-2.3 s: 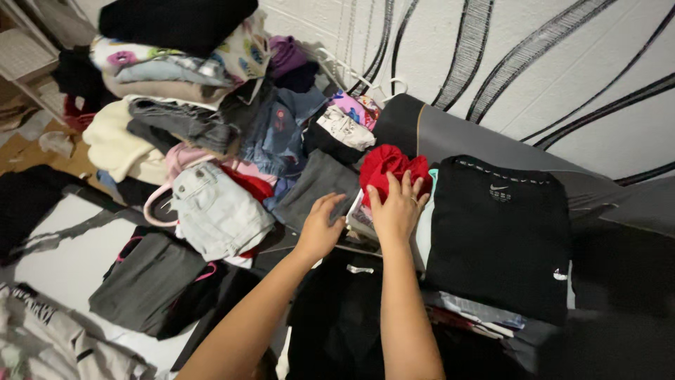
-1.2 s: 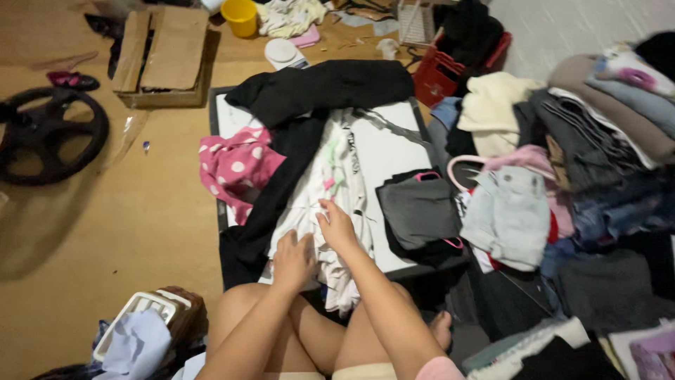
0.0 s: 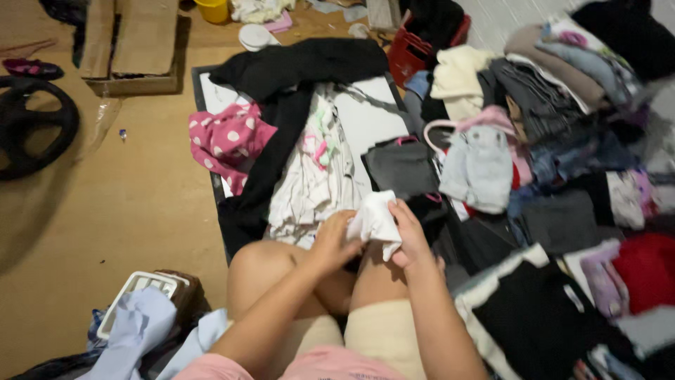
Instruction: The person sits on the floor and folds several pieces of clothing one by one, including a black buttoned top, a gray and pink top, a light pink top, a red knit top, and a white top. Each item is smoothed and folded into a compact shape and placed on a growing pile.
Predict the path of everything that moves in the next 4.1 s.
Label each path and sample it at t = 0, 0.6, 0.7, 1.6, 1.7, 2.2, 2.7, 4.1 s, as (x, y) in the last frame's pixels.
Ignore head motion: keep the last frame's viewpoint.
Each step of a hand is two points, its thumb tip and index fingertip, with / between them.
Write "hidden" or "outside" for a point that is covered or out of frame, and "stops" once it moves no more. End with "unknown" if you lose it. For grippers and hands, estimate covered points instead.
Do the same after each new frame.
white CELINE top: (377, 222) (354, 274) (348, 271) (424, 284) (411, 284) (393, 292) (407, 293) (399, 297)
left hand: (356, 244)/(353, 215) (309, 261)/(310, 253) (303, 249)/(303, 245) (355, 209)/(368, 228) (355, 208)/(359, 218) (359, 284)/(346, 263) (359, 291)/(353, 289) (391, 227)/(386, 233)
right hand: (391, 204)/(384, 202) (416, 284)/(410, 265) (419, 264)/(416, 254) (516, 246)/(496, 241) (484, 241)/(477, 239) (425, 328)/(435, 331) (468, 331)/(467, 331) (440, 251)/(441, 243)

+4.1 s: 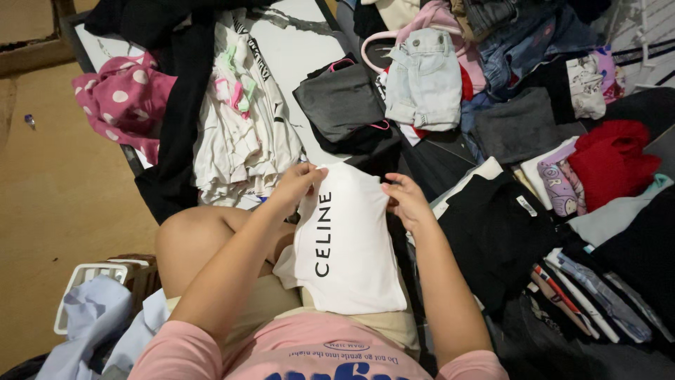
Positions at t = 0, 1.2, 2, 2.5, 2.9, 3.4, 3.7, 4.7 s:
white CELINE top: (346, 241) (362, 112) (367, 170) (367, 179) (358, 191) (354, 143) (362, 194) (346, 227)
left hand: (324, 170)/(322, 177) (328, 156)/(312, 139) (299, 154)/(315, 136) (307, 178)/(313, 169) (309, 183)/(330, 190) (303, 114)/(314, 118) (300, 215)/(312, 201) (300, 249)/(304, 243)
right hand: (383, 186)/(385, 177) (434, 168)/(454, 130) (413, 170)/(416, 162) (443, 164)/(444, 160) (426, 154)/(418, 153) (441, 119)/(435, 112) (449, 218)/(443, 211) (408, 223)/(403, 227)

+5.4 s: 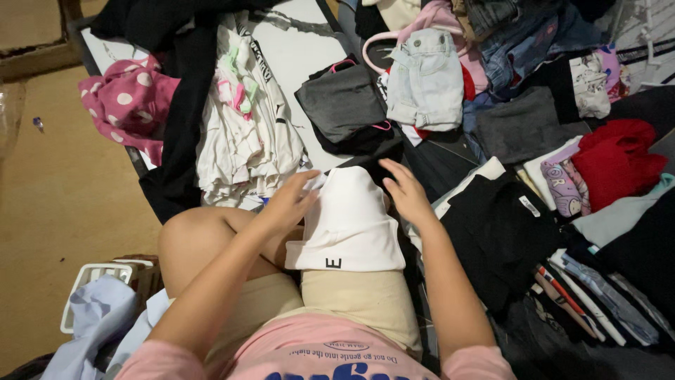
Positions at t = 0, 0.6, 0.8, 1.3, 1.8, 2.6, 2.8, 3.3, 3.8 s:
white CELINE top: (346, 227) (348, 229) (347, 238) (352, 239) stops
left hand: (316, 197)/(316, 174) (324, 201)/(322, 186) (307, 226)/(319, 209) (339, 246)/(340, 218) (339, 250)/(341, 230) (337, 261)/(339, 242) (334, 267)/(340, 244) (324, 249)/(329, 232) (332, 256)/(335, 245)
right hand: (386, 180)/(383, 163) (400, 199)/(400, 192) (403, 235)/(404, 229) (387, 222)/(383, 221) (409, 216)/(406, 218) (401, 216)/(403, 219) (396, 218)/(397, 213) (392, 230)/(403, 220) (400, 241)/(402, 235)

